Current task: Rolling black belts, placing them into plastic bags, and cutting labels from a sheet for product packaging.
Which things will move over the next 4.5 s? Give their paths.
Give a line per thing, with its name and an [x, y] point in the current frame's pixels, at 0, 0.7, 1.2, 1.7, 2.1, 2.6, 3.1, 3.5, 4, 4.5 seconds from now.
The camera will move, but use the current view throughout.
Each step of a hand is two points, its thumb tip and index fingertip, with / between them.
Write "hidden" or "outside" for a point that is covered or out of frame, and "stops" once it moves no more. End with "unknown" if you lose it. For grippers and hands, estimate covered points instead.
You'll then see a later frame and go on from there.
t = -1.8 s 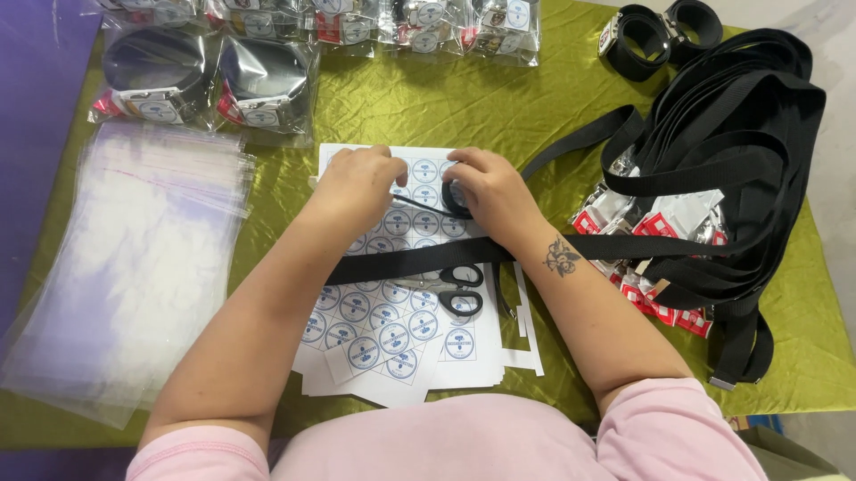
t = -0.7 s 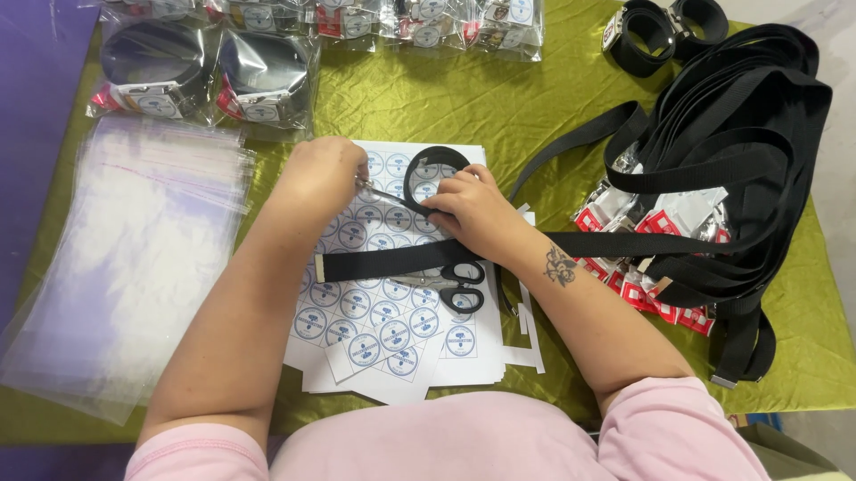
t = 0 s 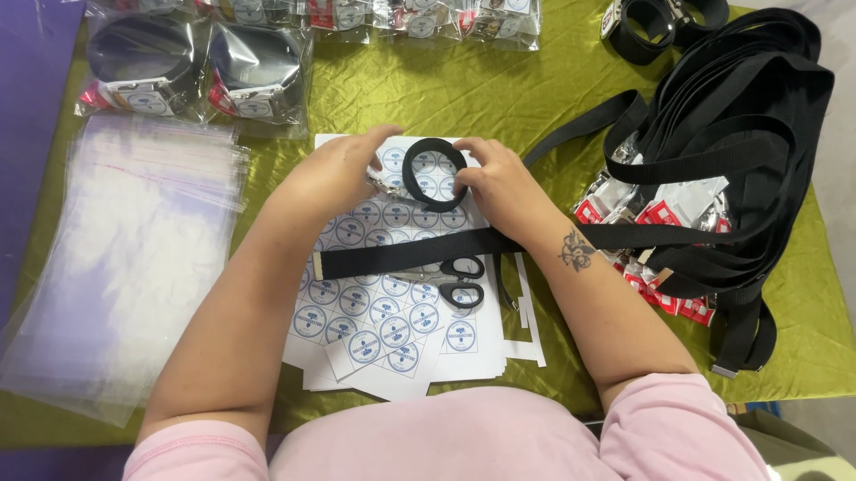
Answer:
clear plastic bag: hidden hidden hidden [115, 260] [105, 264] [120, 249] [344, 151] [319, 169] [293, 174] [293, 164]
left hand: [365, 198]/[393, 134] [295, 141]/[270, 118] [182, 163]/[99, 138] [173, 234]/[129, 204] [198, 229]/[144, 197] [165, 211]/[113, 161] [392, 209]/[406, 156] [413, 222]/[396, 158] [355, 179]/[360, 178] [321, 197]/[332, 150]
right hand: [471, 179]/[464, 194] [434, 199]/[441, 191] [434, 199]/[441, 191] [434, 198]/[443, 190] [434, 197]/[442, 189] [435, 197]/[442, 189] [437, 194]/[442, 183] stops

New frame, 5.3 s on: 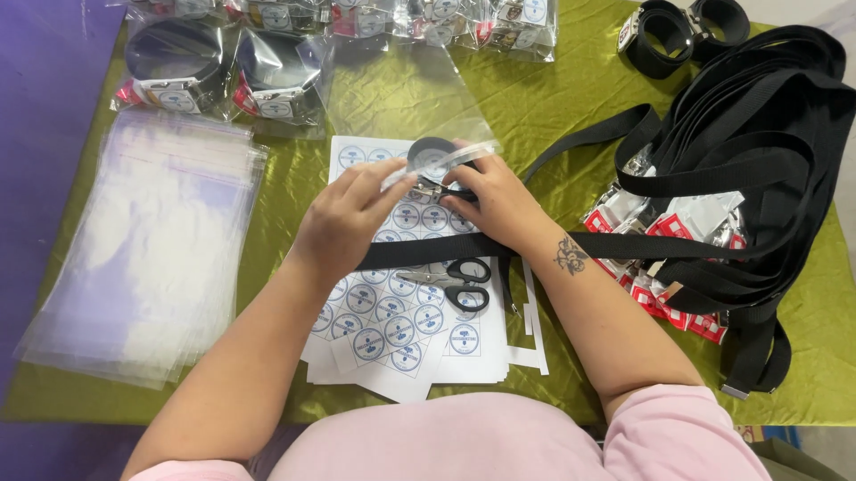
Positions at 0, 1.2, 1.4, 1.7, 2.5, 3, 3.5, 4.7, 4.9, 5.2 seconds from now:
rolled black belt with metal buckle: [436, 168] [435, 167] [437, 171] [419, 168] [398, 196] [387, 193] [386, 181] [400, 173] stops
clear plastic bag: [408, 114] [383, 107] [388, 106] [379, 111] [373, 148] [384, 153] [395, 175] [423, 192] [430, 197] [429, 197]
left hand: [388, 185]/[409, 178] [377, 185]/[398, 151] [388, 193]/[414, 158] [420, 216]/[453, 187] [350, 194]/[397, 169] [398, 208]/[408, 174] [300, 175]/[373, 159] [284, 183]/[384, 150] [295, 184]/[390, 153] [303, 182]/[386, 151]
right hand: [446, 201]/[447, 183] [444, 190]/[447, 175] [440, 194]/[444, 178] [435, 198]/[442, 185] [405, 224]/[405, 201] [399, 231]/[392, 207] [397, 236]/[401, 182] [402, 228]/[407, 195] [414, 222]/[418, 205] [416, 214]/[400, 199]

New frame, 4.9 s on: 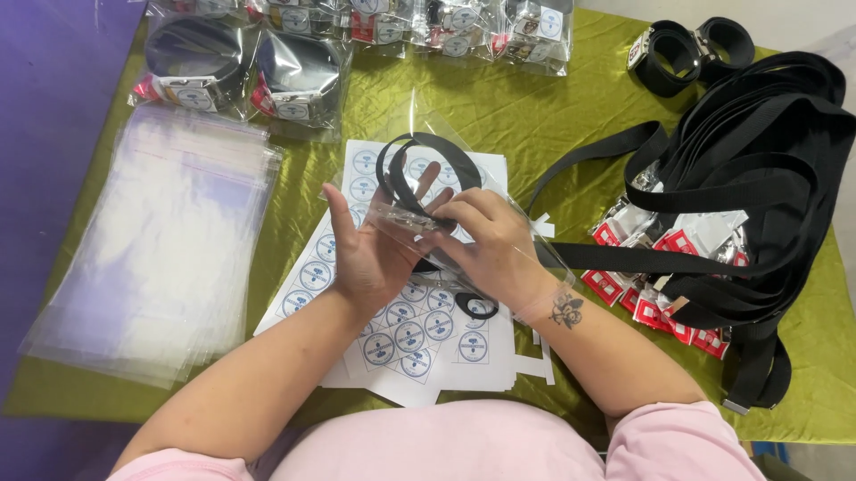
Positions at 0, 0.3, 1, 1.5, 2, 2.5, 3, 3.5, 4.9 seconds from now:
rolled black belt with metal buckle: [425, 180] [424, 179] [417, 181] [404, 175] [420, 181] [436, 163] [416, 189] [419, 183] [406, 149]
clear plastic bag: [448, 203] [448, 203] [454, 206] [459, 207] [472, 219] [497, 203] [486, 214] [488, 206] [450, 145]
left hand: [317, 185]/[410, 158] [325, 183]/[405, 156] [360, 195]/[419, 172] [344, 180]/[413, 159] [389, 196]/[433, 175] [307, 175]/[428, 152] [359, 165]/[429, 167] [395, 193]/[425, 159] [392, 176]/[359, 124]
right hand: [431, 227]/[437, 211] [434, 219]/[420, 205] [424, 236]/[418, 210] [428, 224]/[427, 194] [425, 231]/[430, 209] [448, 215]/[455, 199] [444, 237]/[442, 205] [459, 222]/[464, 155] [493, 177]/[492, 182]

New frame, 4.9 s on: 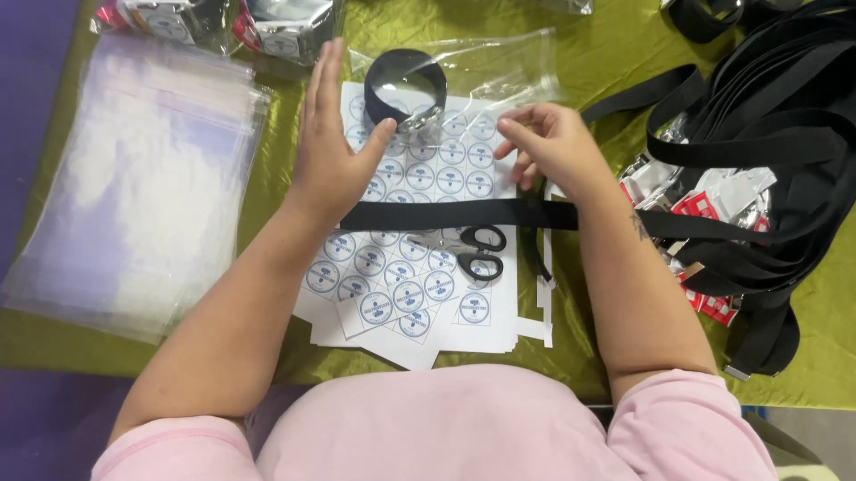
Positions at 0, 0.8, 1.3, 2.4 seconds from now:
black-handled scissors: [461, 249] [474, 246] [509, 224] [463, 243]
strip of round blue logo labels: [407, 297] [411, 284] [432, 174] [425, 198]
left hand: [390, 121]/[352, 58] [399, 286]/[395, 269] [430, 176]/[428, 171] [438, 205]/[420, 211]
right hand: [502, 127]/[501, 133] [497, 258]/[495, 236] [503, 262]/[492, 248] [481, 283]/[459, 279]

